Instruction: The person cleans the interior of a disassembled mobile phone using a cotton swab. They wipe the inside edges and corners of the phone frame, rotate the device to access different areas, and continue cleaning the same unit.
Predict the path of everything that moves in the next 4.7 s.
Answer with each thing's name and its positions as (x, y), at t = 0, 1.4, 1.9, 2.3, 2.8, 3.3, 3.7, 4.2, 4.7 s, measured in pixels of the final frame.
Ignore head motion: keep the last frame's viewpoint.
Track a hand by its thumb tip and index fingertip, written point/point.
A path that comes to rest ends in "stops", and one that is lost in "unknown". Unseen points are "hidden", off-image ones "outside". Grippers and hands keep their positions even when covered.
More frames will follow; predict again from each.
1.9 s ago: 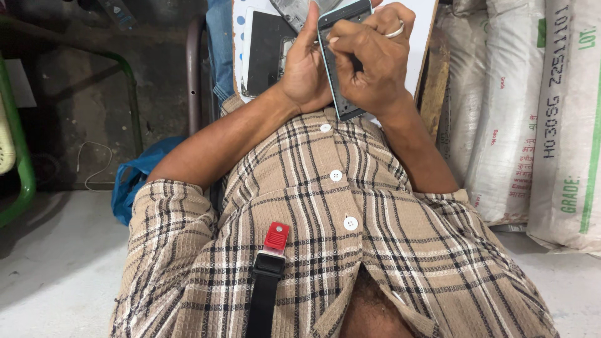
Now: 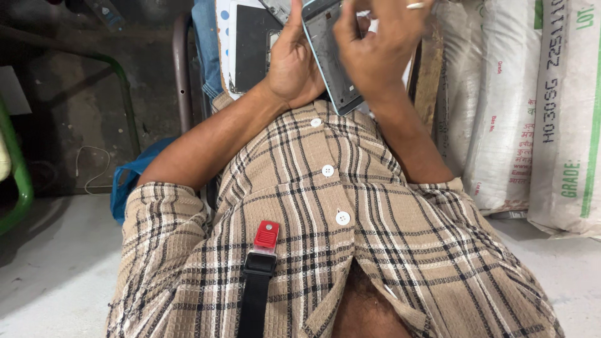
light blue phone frame: (340, 54) (326, 38) (362, 76) (363, 52) (354, 45) (355, 45) (358, 44) (353, 53) (351, 49)
left hand: (291, 4)/(354, 12) outside (344, 38)/(384, 69) (329, 15)/(382, 39) (322, 16)/(361, 43) (326, 18)/(364, 40) (326, 20)/(363, 41) (329, 21)/(373, 42) (328, 17)/(372, 38)
right hand: (344, 7)/(352, 4) (380, 68)/(369, 77) (419, 31)/(415, 42) (427, 24)/(431, 15) (335, 62)/(328, 52) (329, 66)/(329, 58) (327, 67)/(331, 61) (388, 10)/(399, 16) unknown

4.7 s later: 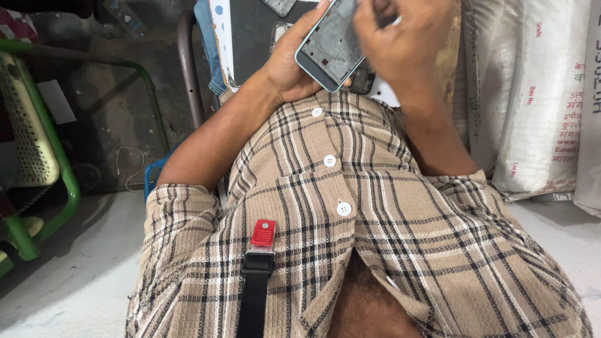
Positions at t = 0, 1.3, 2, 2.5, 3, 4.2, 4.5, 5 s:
light blue phone frame: (346, 33) (338, 31) (348, 34) (352, 28) (357, 33) (332, 26) (328, 28) (327, 31)
small dark scraping tool: hidden hidden hidden hidden outside (339, 86) (357, 93) (353, 95)
left hand: (317, 2)/(368, 19) (309, 9)/(348, 28) (314, 7)/(363, 14) outside/(377, 8) (330, 22)/outside (354, 37)/(352, 11) (357, 42)/(347, 2) (363, 46)/(348, 3)

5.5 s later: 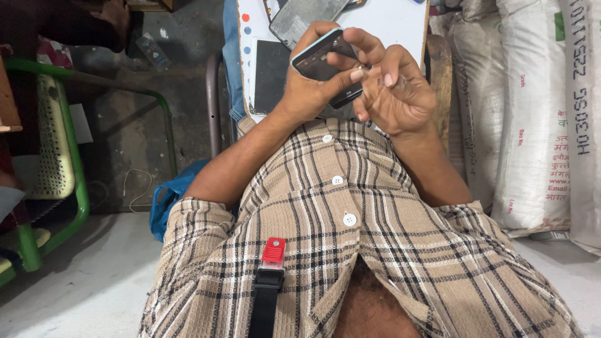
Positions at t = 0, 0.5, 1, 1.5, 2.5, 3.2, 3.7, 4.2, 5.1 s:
left hand: (361, 77)/(347, 35) (358, 73)/(344, 39) (357, 72)/(341, 29) (358, 64)/(336, 32) (353, 70)/(330, 28) (300, 35)/(353, 36) (288, 27)/(340, 38) (293, 29)/(345, 49) (296, 35)/(353, 57)
right hand: (394, 82)/(386, 87) (352, 101)/(349, 106) (376, 85)/(367, 91) (372, 75)/(363, 80) (360, 74)/(351, 78) (373, 51)/(373, 46) (319, 64)/(320, 55) (315, 68)/(316, 60) (323, 67)/(324, 60)

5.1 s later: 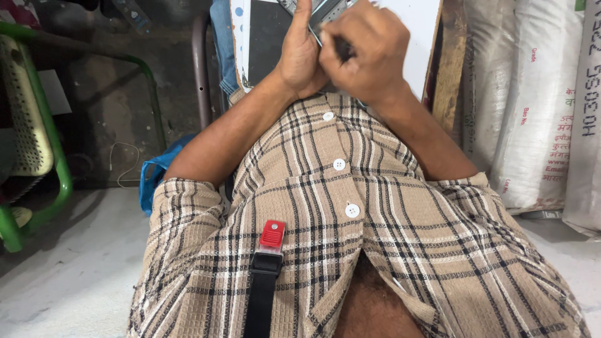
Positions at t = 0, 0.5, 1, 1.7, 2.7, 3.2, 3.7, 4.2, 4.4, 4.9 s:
light blue phone frame: (344, 39) (344, 44) (345, 46) (354, 36) (384, 80) (370, 66) (362, 57) stops
small dark scraping tool: hidden hidden hidden hidden hidden (414, 20) (376, 30) (371, 32) (368, 34) (361, 43)
left hand: outside/(363, 27) outside/(364, 27) (307, 4)/(362, 21) outside (380, 44)/(418, 66) (361, 28)/(398, 34) (354, 19)/(385, 22) (353, 14)/(386, 36) (351, 14)/(391, 35) (346, 14)/(384, 36)
right hand: (331, 37)/(333, 29) (332, 42)/(331, 31) (349, 56)/(336, 51) (389, 83)/(388, 75) (426, 45)/(430, 44) (419, 21)/(421, 22) (380, 32)/(385, 30) (376, 36)/(379, 29) (372, 39)/(376, 32) (370, 48)/(366, 38)

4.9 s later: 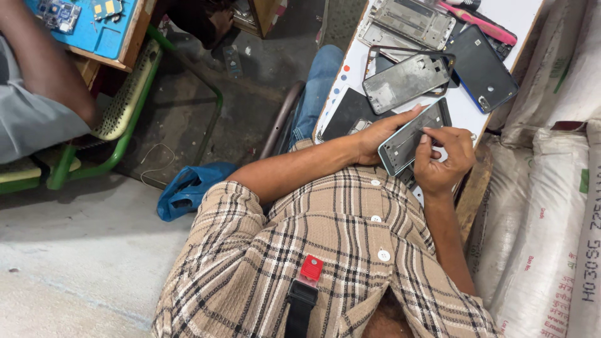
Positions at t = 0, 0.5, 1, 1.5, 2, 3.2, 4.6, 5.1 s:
light blue phone frame: (416, 138) (416, 136) (411, 138) (406, 134) (421, 126) (415, 136) (417, 138) (418, 146)
left hand: (415, 108)/(436, 134) (416, 105)/(431, 131) (407, 109)/(427, 125) (411, 109)/(433, 130) (418, 101)/(444, 129) (416, 110)/(437, 126) (418, 107)/(431, 132) (421, 115)/(444, 133)
right hand: (427, 136)/(427, 128) (407, 142)/(408, 138) (409, 140)/(413, 134) (394, 146)/(398, 138) (396, 145)/(399, 139) (446, 112)/(449, 111) (394, 145)/(397, 140) (453, 120)/(456, 117)

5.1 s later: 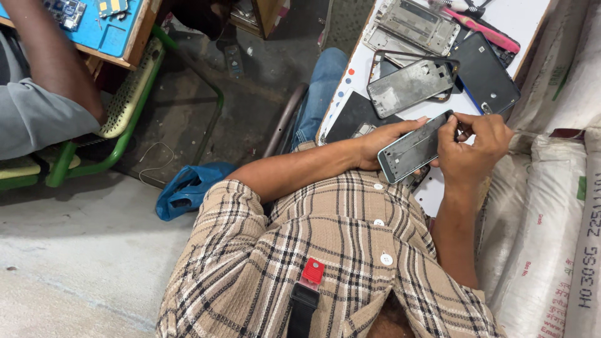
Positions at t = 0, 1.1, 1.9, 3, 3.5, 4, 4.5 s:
left hand: (422, 116)/(445, 135) (414, 117)/(431, 143) (418, 121)/(437, 134) (416, 115)/(434, 138) (421, 118)/(438, 142) (422, 119)/(445, 138) (419, 118)/(434, 144)
right hand: (453, 123)/(457, 120) (386, 154)/(384, 149) (405, 192)/(396, 181) (392, 143)/(397, 137) (444, 125)/(448, 122) (442, 126)/(446, 124) (419, 132)/(426, 127)

